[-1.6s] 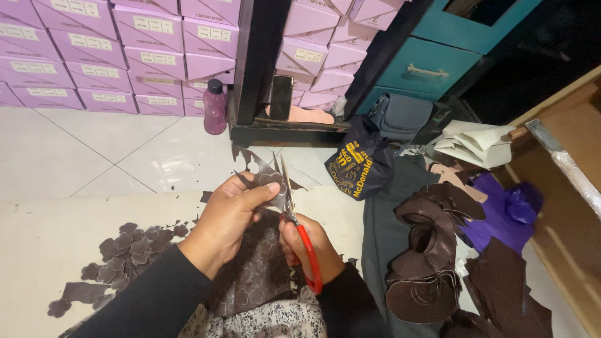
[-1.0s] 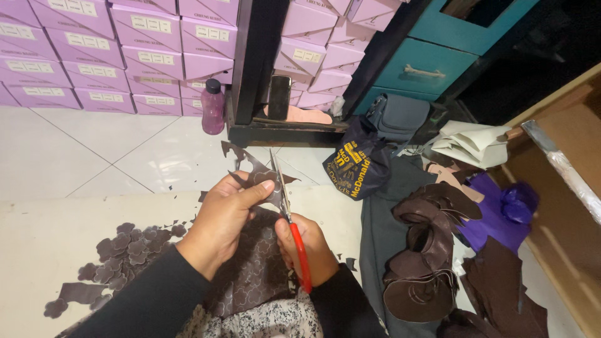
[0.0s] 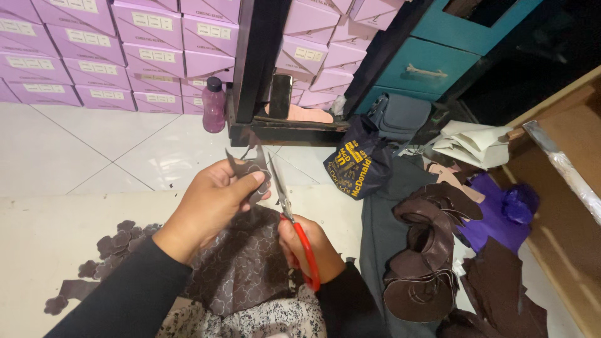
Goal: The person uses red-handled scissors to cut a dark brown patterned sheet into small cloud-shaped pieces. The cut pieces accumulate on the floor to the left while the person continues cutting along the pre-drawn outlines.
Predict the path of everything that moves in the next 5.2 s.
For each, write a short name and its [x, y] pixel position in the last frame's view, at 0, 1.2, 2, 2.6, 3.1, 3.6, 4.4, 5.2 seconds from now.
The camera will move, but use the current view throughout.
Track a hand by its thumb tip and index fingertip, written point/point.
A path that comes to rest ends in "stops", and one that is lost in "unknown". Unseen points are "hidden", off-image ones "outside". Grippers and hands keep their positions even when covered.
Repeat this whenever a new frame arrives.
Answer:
red-handled scissors: [291, 217] [289, 225] [286, 230] [286, 230] [285, 229] [286, 229] stops
small brown patterned leather piece: [254, 175] [257, 182] [254, 187] [250, 189] [249, 191] [259, 194] stops
left hand: [259, 176]/[265, 175] [262, 188]/[268, 190] [260, 194]/[264, 200] [257, 196]/[261, 202] [251, 190]/[257, 201] [262, 194]/[263, 205] [264, 193]/[270, 201] [259, 192]/[264, 202]
right hand: [284, 221]/[286, 244] [281, 232]/[281, 245] [276, 242]/[282, 249] [276, 240]/[283, 251] [277, 240]/[285, 251] [277, 235]/[279, 248] stops

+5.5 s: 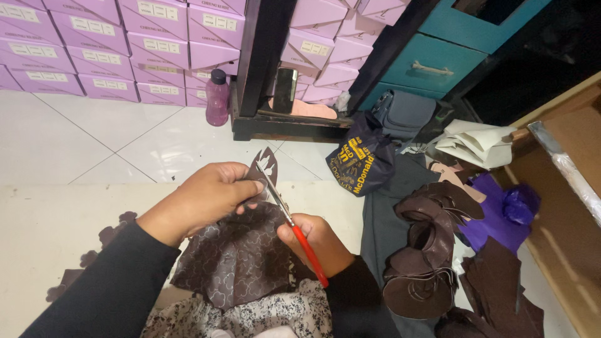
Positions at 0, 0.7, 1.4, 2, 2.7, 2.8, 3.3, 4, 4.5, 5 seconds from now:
red-handled scissors: [292, 222] [295, 205] [290, 210] [289, 210] [287, 214] [287, 215] [285, 212] [286, 216] stops
small brown patterned leather piece: [260, 180] [278, 167] [272, 174] [267, 171] [255, 170] stops
left hand: [261, 187]/[263, 197] [279, 191]/[288, 187] [274, 179]/[280, 194] [273, 177]/[273, 191] [263, 178]/[262, 186] [263, 177]/[261, 185] [261, 171]/[264, 177] [263, 175]/[269, 181] [262, 175]/[269, 180] [260, 174]/[264, 185]
right hand: [281, 228]/[294, 245] [282, 208]/[275, 217] [277, 214]/[271, 221] [278, 212]/[279, 230] [276, 218]/[282, 238] [276, 220]/[281, 237] [271, 224]/[279, 231] [275, 221]/[271, 228] [277, 220]/[277, 235] [277, 222]/[281, 239]

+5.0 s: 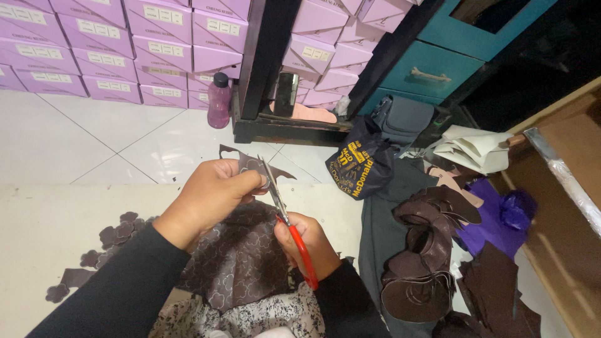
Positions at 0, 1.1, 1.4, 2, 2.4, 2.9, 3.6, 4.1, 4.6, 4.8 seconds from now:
small brown patterned leather piece: [254, 170] [263, 180] [261, 178] [267, 183] [268, 183] [262, 182] [251, 174] [250, 170] [265, 169] [265, 169]
left hand: [261, 176]/[265, 186] [270, 183]/[274, 181] [267, 181]/[271, 181] [270, 182]/[269, 183] [271, 181]/[267, 186] [266, 181]/[261, 183] [261, 175]/[266, 177] [261, 175]/[261, 172] [267, 175]/[267, 184] [269, 177]/[267, 185]

